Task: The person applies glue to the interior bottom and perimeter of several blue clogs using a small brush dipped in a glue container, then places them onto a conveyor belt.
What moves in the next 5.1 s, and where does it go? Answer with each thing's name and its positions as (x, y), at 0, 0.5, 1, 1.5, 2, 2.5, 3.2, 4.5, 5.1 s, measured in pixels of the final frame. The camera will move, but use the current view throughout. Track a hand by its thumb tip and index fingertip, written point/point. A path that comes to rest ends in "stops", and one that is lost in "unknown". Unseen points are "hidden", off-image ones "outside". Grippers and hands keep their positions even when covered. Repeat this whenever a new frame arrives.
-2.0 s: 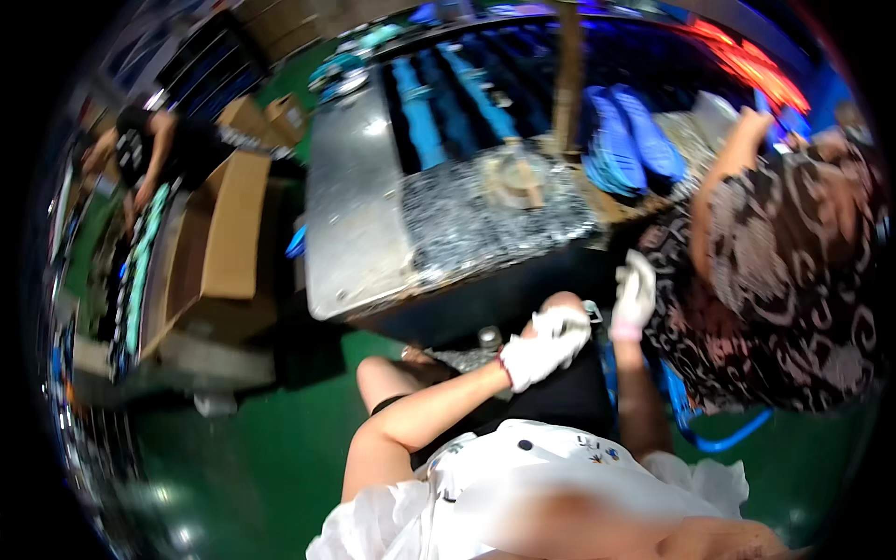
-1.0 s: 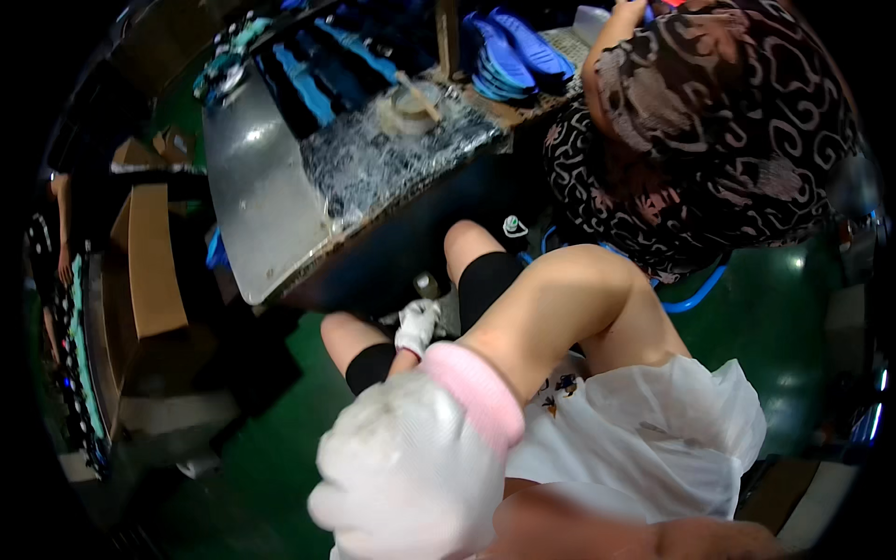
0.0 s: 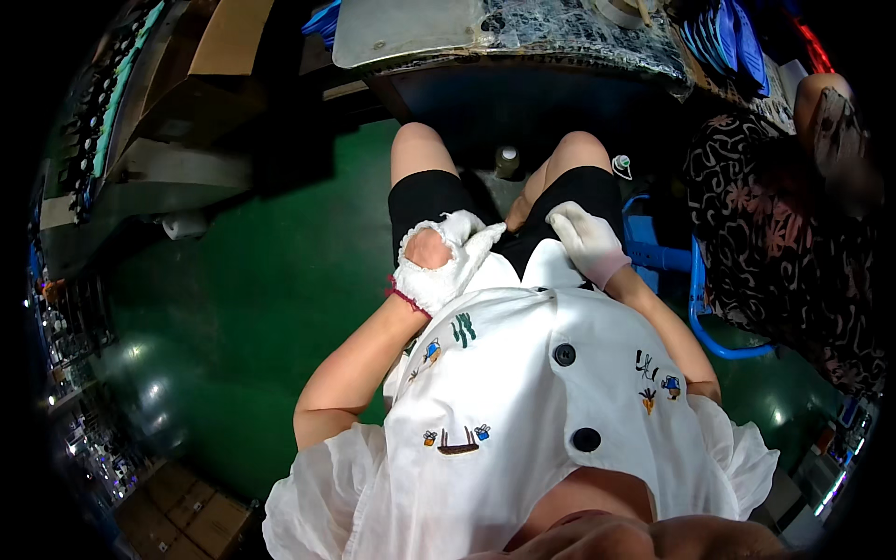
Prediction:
left hand: (497, 232)/(478, 235) (495, 173)/(469, 184) (502, 193)/(478, 201) (499, 204)/(480, 203) (501, 205)/(485, 206) (518, 200)/(503, 199) (508, 217)/(491, 216) (523, 202)/(513, 198) (515, 195)/(506, 186)
right hand: (556, 217)/(555, 221) (540, 184)/(549, 182) (540, 196)/(550, 197) (604, 35)/(511, 77) unknown

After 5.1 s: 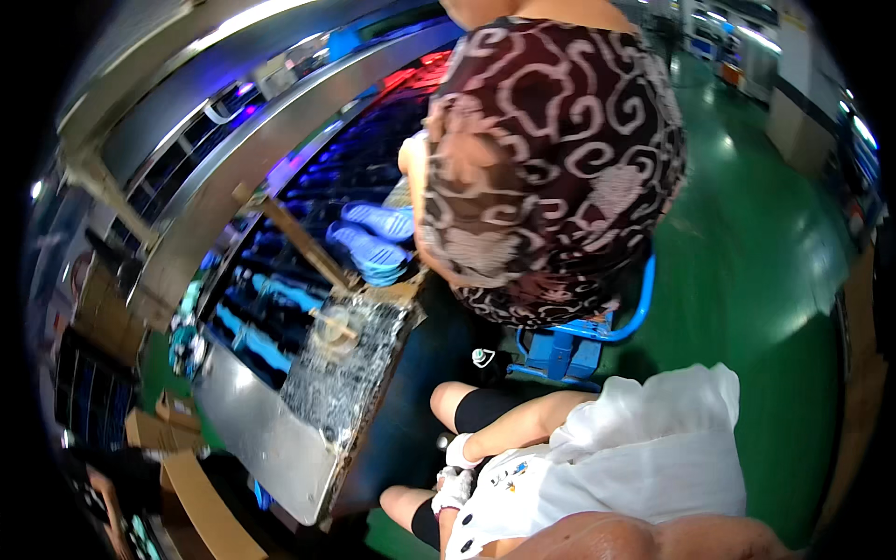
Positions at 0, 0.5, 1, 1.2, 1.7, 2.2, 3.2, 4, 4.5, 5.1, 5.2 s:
left hand: (468, 462)/(461, 463) (474, 466)/(468, 464) (473, 460)/(469, 466) (468, 461)/(463, 464) (466, 450)/(468, 451) (472, 451)/(467, 452) (471, 458)/(469, 458) (372, 514)/(376, 510) outside outside outside
right hand: (466, 466)/(464, 463) (470, 458)/(473, 452) (334, 477)/(338, 506) (342, 502)/(434, 547) (491, 515)/(490, 521) (450, 443)/(452, 444) (447, 454)/(452, 451) (453, 443)/(454, 446) stops

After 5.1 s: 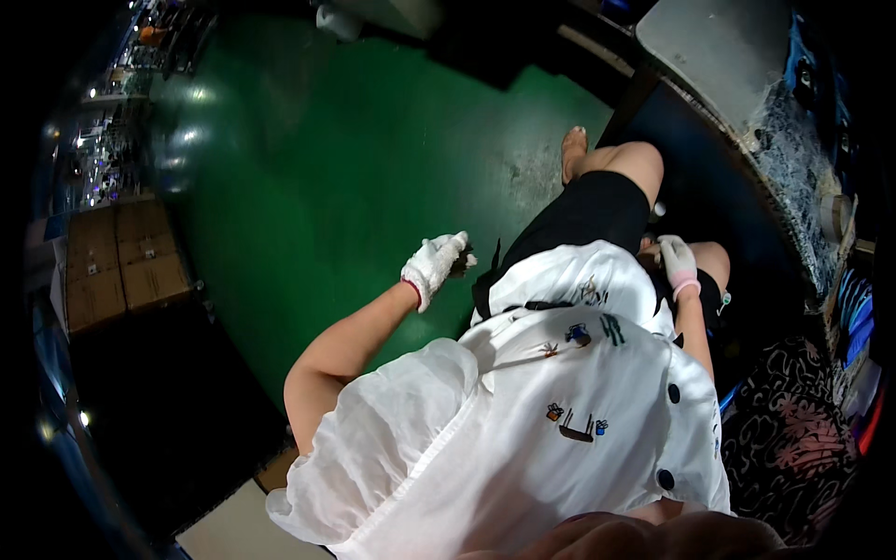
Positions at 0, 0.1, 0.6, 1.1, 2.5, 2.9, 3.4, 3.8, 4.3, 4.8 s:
wooden-handled glue brush: (850, 228) (850, 228) (850, 228) (850, 228) (850, 228) (850, 228) (850, 228) (850, 228) (855, 228) (863, 250)
stack of blue clog soles: hidden hidden hidden hidden (765, 29) (765, 29) (754, 50) (768, 73) (768, 73) (773, 78)
stack of blue clog soles: hidden hidden hidden hidden outside outside (710, 18) (723, 28) stops
left hand: (464, 236)/(469, 249) (459, 213)/(469, 228) (503, 237)/(501, 243) (432, 164)/(433, 159) (590, 67)/(587, 48) outside (694, 17)/outside (719, 88)/(736, 86) (714, 86)/(724, 81) (736, 69)/(728, 65)
right hand: (662, 240)/(658, 240) (663, 238)/(656, 239) (661, 240)/(656, 242) (659, 240)/(654, 240) (689, 227)/(685, 223) (773, 95)/(784, 94) (747, 67)/(764, 68) (818, 271)/(830, 270) (836, 242)/(851, 234) (875, 254)/(870, 257)

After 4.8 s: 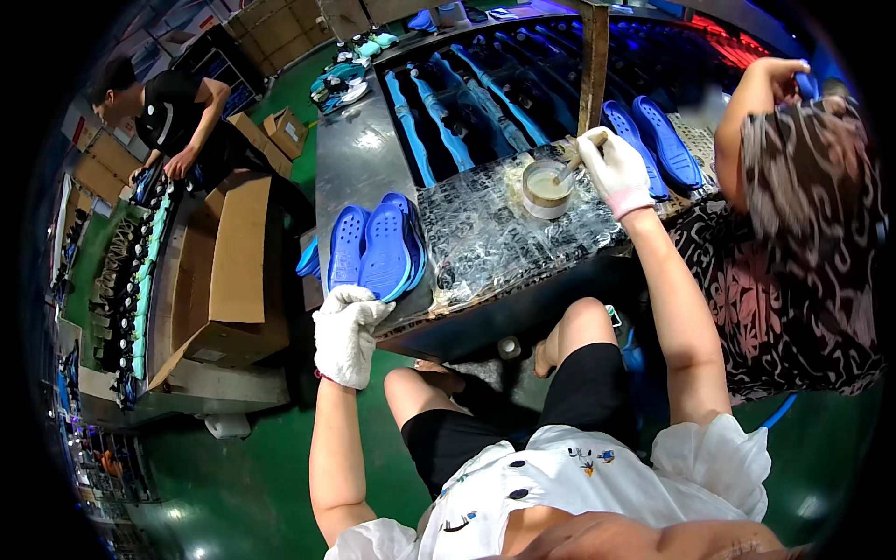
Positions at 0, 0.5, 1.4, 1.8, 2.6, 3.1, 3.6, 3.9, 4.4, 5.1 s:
wooden-handled glue brush: (574, 164) (588, 171) (520, 329) (513, 329) (531, 345) (527, 340) (520, 344) (518, 349) (531, 349) (524, 349)
stack of blue clog soles: (388, 249) (346, 257) (379, 281) (386, 276) (404, 219) (663, 170) (632, 152) stops
stack of blue clog soles: (347, 248) (347, 248) (347, 248) (347, 248) (347, 248) (347, 248) (347, 248) (349, 253) (354, 259) (377, 284)
left hand: (370, 294)/(368, 296) (372, 286)/(357, 262) (433, 310)/(426, 310) (441, 310)/(416, 294) (405, 249)/(426, 257) (676, 192)/(660, 181) (503, 218)/(490, 195) (367, 276)/(317, 269) (334, 280)/(338, 281) (431, 320)/(404, 327)
right hand: (580, 139)/(586, 144) (597, 169)/(600, 162) (532, 324)/(530, 321) (523, 321)/(521, 321) (532, 339)/(534, 340) (529, 335)/(531, 341) (526, 332)/(527, 335) (520, 334)/(522, 338) (530, 338)/(533, 341) (543, 351)/(541, 344)

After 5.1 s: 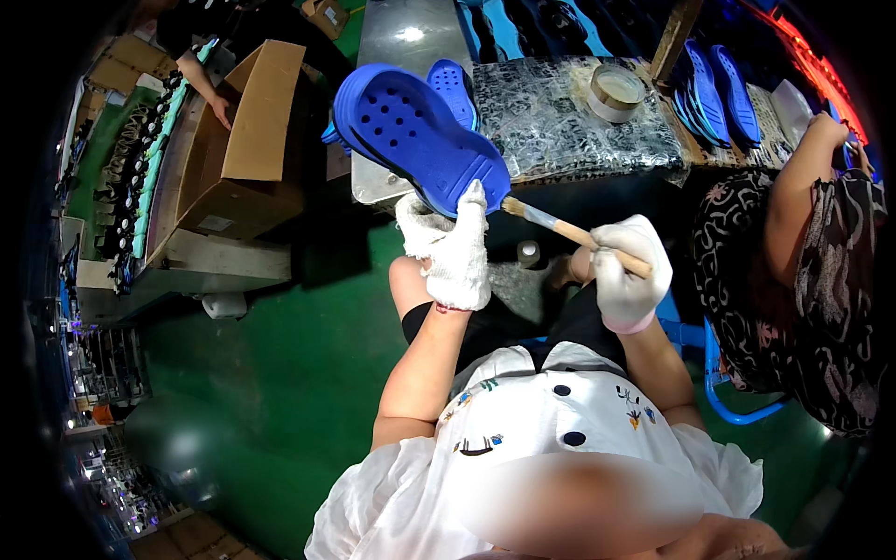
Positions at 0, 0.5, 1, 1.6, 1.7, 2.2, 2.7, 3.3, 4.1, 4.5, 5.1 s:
wooden-handled glue brush: (575, 235) (578, 234) (602, 236) (569, 252) (567, 252) (558, 256) (567, 256) (603, 238) (583, 240) (586, 259) (596, 240)
stack of blue clog soles: (419, 140) (425, 143) (438, 130) (708, 86) (705, 93) stops
stack of blue clog soles: (451, 92) (451, 92) (451, 92) (451, 92) (451, 92) (450, 104) (458, 177) (413, 173) (432, 179) (424, 177) (553, 107)
left hand: (474, 185)/(441, 190) (483, 194)/(447, 198) (494, 180)/(461, 181) (723, 114)/(711, 120) (704, 117)/(692, 112) (450, 168)/(439, 150) (451, 203)/(451, 201) (479, 204)/(437, 196) (490, 208)/(451, 190) (485, 206)/(441, 189) (556, 158)/(535, 155)
right hand: (593, 244)/(597, 233) (594, 239)/(597, 232) (617, 238)/(617, 235) (577, 241)/(576, 240) (575, 241)/(575, 241) (572, 241)/(571, 243) (579, 241)/(579, 241) (626, 248)/(628, 236) (597, 249)/(603, 241) (598, 259)/(601, 253) (615, 238)/(614, 236)

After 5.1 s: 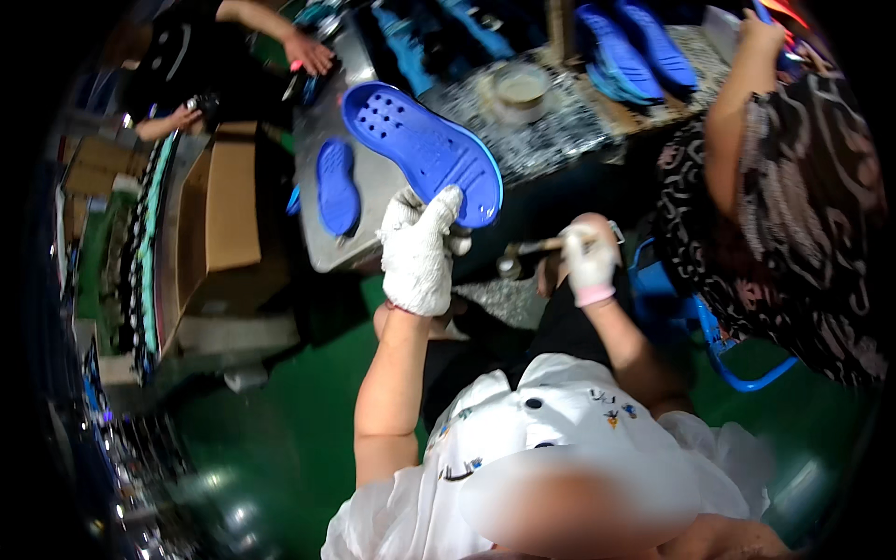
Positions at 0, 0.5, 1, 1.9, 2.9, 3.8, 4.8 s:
wooden-handled glue brush: (546, 245) (534, 256) (535, 253) (537, 247) (488, 270) (528, 261) (532, 256)
stack of blue clog soles: (423, 151) (656, 30) (645, 34) stops
stack of blue clog soles: (336, 185) (336, 185) (336, 185) (283, 241) (332, 257) (375, 200) (611, 44)
left hand: (454, 192)/(439, 194) (669, 64)/(661, 74) (408, 128)/(391, 117) (313, 257)/(310, 260) (388, 264)/(361, 270) (381, 214)/(399, 222) (607, 58)/(604, 73)
right hand: (564, 237)/(563, 236) (543, 244)/(543, 246) (547, 240)/(548, 241) (550, 234)/(548, 231) (505, 269)/(499, 264) (543, 248)/(542, 247) (533, 249)/(535, 251)

